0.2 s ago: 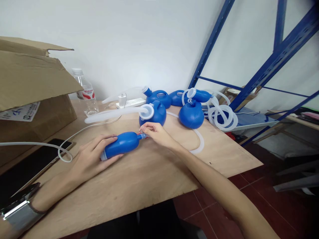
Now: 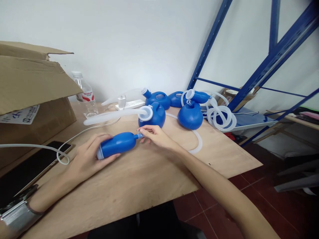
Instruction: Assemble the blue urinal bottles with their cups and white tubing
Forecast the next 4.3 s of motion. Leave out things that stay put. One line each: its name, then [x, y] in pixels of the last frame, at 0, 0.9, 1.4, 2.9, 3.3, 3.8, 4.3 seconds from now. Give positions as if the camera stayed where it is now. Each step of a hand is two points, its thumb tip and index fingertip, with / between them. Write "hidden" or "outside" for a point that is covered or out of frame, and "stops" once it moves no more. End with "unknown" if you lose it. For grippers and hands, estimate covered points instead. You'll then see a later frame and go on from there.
blue urinal cup with white rim: [118, 144] [134, 122] [149, 84] [153, 93] [152, 99] [149, 98] [152, 99]
long white tube: [112, 115] [102, 115] [113, 118] [118, 121] [111, 121] [99, 113] [97, 109]
left hand: [118, 153]/[112, 138] [107, 143]/[105, 127] [110, 154]/[118, 152] [158, 130]/[140, 113] [158, 121]/[149, 113] [149, 122]/[137, 105] [148, 123]/[137, 103]
right hand: [137, 131]/[136, 133] [155, 120]/[157, 121] [153, 99]/[155, 100] [163, 104]/[164, 100] [170, 104]/[167, 97] [167, 105]/[164, 97] [169, 101]/[166, 99]

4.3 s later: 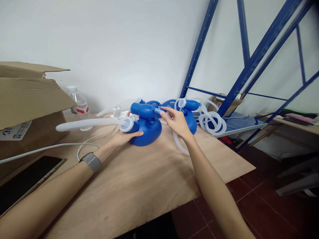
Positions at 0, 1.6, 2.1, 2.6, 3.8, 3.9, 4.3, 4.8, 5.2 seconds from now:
blue urinal cup with white rim: [143, 110] hidden hidden hidden [170, 106] stops
blue urinal bottle with handle: [147, 130] hidden [170, 123] stops
long white tube: [90, 122] hidden [223, 111] stops
blue urinal bottle with handle: [189, 122] [193, 167] [128, 154] [143, 154] [120, 163] [120, 167] [121, 174] [118, 173] [118, 173]
blue urinal cup with white rim: [191, 105] [193, 110] [101, 118] [134, 126] [109, 127] [109, 128] [111, 132] [116, 128] [115, 129]
long white tube: [212, 122] [251, 112] [177, 105] [181, 112] [169, 120] [171, 122] [169, 136] [166, 143] [165, 144]
translucent round cup lid: hidden [183, 121] [73, 140] [118, 143] [88, 134] [88, 135] [85, 140] [91, 153] hidden
white cup rim ring: hidden [184, 121] [76, 138] [120, 142] [90, 133] [89, 135] [90, 138] [96, 130] [94, 130]
right hand: [160, 111]/[158, 108] [198, 180]/[207, 153] [119, 179]/[123, 152] [143, 164]/[143, 151] [112, 129]/[127, 119] [111, 128]/[123, 118] [117, 123]/[119, 124] [121, 126]/[125, 124] [121, 124]/[122, 125]

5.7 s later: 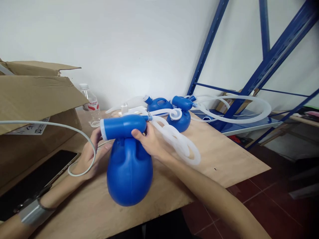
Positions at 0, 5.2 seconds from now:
blue urinal cup with white rim: [124, 127] [107, 130]
long white tube: [179, 141] [176, 157]
white cup rim ring: [103, 129] [81, 127]
left hand: [111, 141]/[110, 125] [78, 126]/[86, 118]
right hand: [126, 129]/[130, 119] [135, 127]/[124, 117]

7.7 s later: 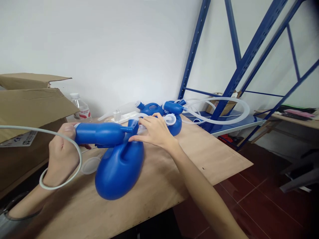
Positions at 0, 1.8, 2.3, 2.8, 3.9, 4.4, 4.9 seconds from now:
blue urinal bottle with handle: [120, 169] [120, 169] [120, 169] [120, 169] [110, 168] [110, 168] [118, 168]
blue urinal cup with white rim: [100, 134] [135, 164] [161, 153] [150, 142] stops
long white tube: [143, 123] [162, 127] [162, 127] [162, 127] [162, 130] [164, 130] [165, 131]
white cup rim ring: [76, 129] hidden hidden [90, 157] stops
right hand: [125, 139]/[139, 128] [141, 184]/[140, 151] [158, 165]/[157, 145] [147, 140]/[145, 133] [128, 134]/[132, 136] [127, 134]/[133, 127] [128, 134]/[133, 125]

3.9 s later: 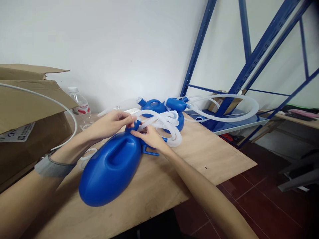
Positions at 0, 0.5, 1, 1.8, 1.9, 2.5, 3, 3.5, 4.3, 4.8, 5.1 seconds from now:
blue urinal bottle with handle: [111, 168] [111, 168] [119, 168] [121, 175] [120, 176] [119, 176] [119, 175] [121, 171] [132, 173] [141, 172] [142, 171]
long white tube: [165, 127] [168, 128] [169, 129] [176, 133] [177, 133] [182, 132] [192, 142] [198, 142] [198, 139] stops
white bottle cap: [135, 119] hidden hidden [139, 119] [140, 120] [132, 120] [130, 120] [129, 118] [124, 124] stops
left hand: [138, 117]/[131, 128] [142, 119]/[141, 118] [142, 117]/[143, 118] [144, 119]/[137, 125] [145, 121]/[135, 127] [144, 121]/[132, 126] [140, 120]/[128, 124] [138, 119]/[128, 124] [136, 124]/[126, 129] [138, 124]/[131, 130] [135, 126]/[131, 130]
right hand: [130, 131]/[133, 133] [129, 130]/[134, 124] [130, 131]/[135, 121] [133, 129]/[138, 115] [140, 121]/[142, 114] [167, 96]/[160, 105] [183, 105]/[177, 115] [169, 121]/[180, 140] unknown

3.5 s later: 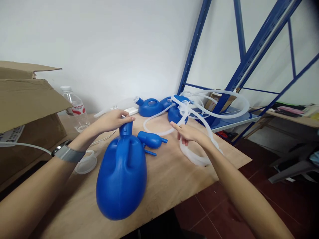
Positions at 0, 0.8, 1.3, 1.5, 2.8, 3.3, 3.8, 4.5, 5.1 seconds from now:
blue urinal bottle with handle: [122, 175] [141, 178] [148, 177] [150, 175] [160, 172] stops
white bottle cap: [127, 119] [122, 125] [121, 127] [123, 126] [126, 133] [126, 132] [127, 133] [125, 134] [124, 135]
left hand: [136, 119]/[126, 124] [134, 124]/[124, 129] [137, 125]/[129, 131] [134, 126]/[129, 131] [129, 135]/[130, 136] [128, 135]/[128, 135] [122, 138]/[121, 138] [124, 137]/[124, 139] [128, 132]/[125, 138]

